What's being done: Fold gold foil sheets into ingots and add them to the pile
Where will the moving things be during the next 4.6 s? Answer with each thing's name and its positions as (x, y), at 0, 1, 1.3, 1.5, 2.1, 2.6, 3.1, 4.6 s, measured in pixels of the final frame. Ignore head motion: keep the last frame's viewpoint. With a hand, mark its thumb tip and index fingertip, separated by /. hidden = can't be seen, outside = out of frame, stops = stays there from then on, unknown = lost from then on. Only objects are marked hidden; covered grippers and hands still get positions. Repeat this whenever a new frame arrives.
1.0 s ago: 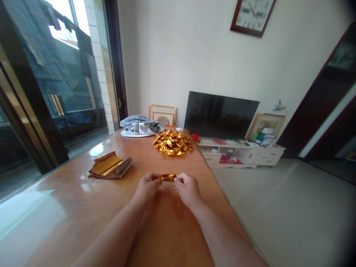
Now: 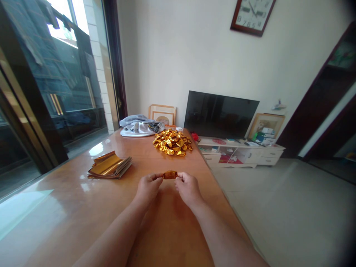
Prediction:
gold foil ingot: (170, 175) (170, 173) (168, 173) (167, 175) (167, 176) (167, 176) (169, 172) (178, 150)
left hand: (164, 179)/(165, 176) (164, 178)/(167, 173) (164, 178)/(167, 174) (161, 177)/(163, 174) (161, 178)/(161, 182) (159, 168)/(165, 176) (160, 174)/(162, 171) (145, 166)/(146, 168)
right hand: (178, 179)/(174, 180) (177, 180)/(173, 175) (175, 183)/(174, 173) (175, 181)/(172, 175) (172, 182)/(172, 170) (177, 173)/(174, 175) (174, 175)/(174, 170) (181, 153)/(181, 149)

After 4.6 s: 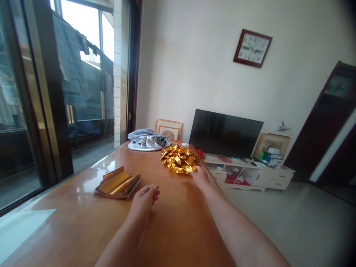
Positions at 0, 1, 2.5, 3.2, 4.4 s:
left hand: (159, 187)/(159, 189) (161, 189)/(160, 191) (119, 186)/(121, 187) (122, 186)/(123, 190) (114, 188)/(114, 182)
right hand: (192, 172)/(192, 168) (199, 186)/(198, 183) (194, 206)/(193, 215) stops

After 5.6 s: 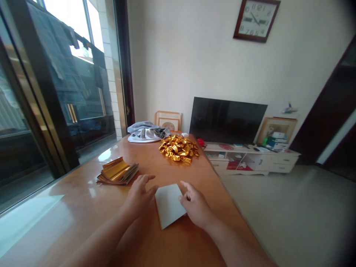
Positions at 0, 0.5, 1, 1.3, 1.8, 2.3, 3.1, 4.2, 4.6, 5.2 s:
gold foil sheet with white back: (170, 205) (174, 199) (175, 198) (176, 195) stops
left hand: (158, 185)/(156, 179) (171, 226)/(169, 209) (172, 222)/(170, 208) (169, 213)/(170, 210) (170, 211)/(169, 216) (166, 205)/(168, 205) (164, 208)/(165, 207) (162, 210)/(168, 211) (160, 207)/(168, 211) (168, 210)/(165, 212)
right hand: (180, 196)/(181, 182) (184, 194)/(185, 183) (185, 195)/(184, 185) (185, 196)/(182, 187) (185, 206)/(184, 205) (184, 201)/(187, 207) (186, 202)/(189, 208) (187, 206)/(189, 208) (187, 206)/(189, 209) (187, 205)/(193, 211)

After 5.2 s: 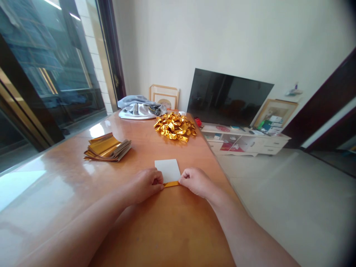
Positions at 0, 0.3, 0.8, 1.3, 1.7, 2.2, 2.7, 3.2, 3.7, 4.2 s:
left hand: (161, 186)/(159, 188) (162, 186)/(160, 188) (173, 183)/(160, 186) (170, 184)/(171, 186) (170, 184)/(173, 189) (170, 185)/(172, 188) (167, 184)/(171, 187) (159, 186)/(165, 188) (151, 188)/(158, 190) (151, 186)/(156, 190)
right hand: (181, 182)/(187, 187) (181, 182)/(184, 185) (182, 182)/(184, 184) (181, 182)/(184, 183) (186, 180)/(188, 181) (181, 197)/(179, 191) (182, 184)/(182, 188) (172, 197)/(174, 192) (163, 203)/(168, 191) (161, 204)/(166, 196)

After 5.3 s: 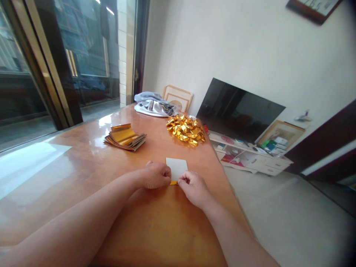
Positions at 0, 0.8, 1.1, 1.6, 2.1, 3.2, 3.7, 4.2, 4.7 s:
gold foil sheet with white back: (177, 170) (178, 171) (179, 171) (178, 171) (188, 160) (182, 168) (178, 170) stops
left hand: (167, 180)/(167, 184) (171, 180)/(167, 181) (169, 181)/(168, 180) (167, 180)/(168, 180) (176, 159)/(169, 164) (177, 183)/(178, 185) (171, 178)/(169, 180) (169, 179)/(169, 180) (168, 179)/(169, 180)
right hand: (180, 181)/(181, 185) (188, 185)/(190, 183) (194, 185)/(194, 182) (190, 184)/(189, 181) (193, 172)/(194, 173) (187, 184)/(185, 186) (186, 181)/(186, 182) stops

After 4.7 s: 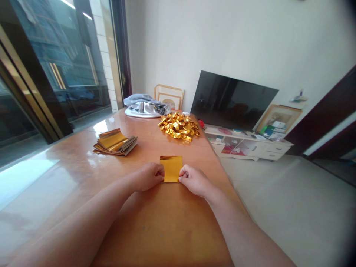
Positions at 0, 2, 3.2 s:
left hand: (161, 179)/(163, 180) (170, 185)/(169, 187) (151, 181)/(157, 186)
right hand: (181, 180)/(182, 179) (181, 187)/(178, 188) (175, 196)/(165, 188)

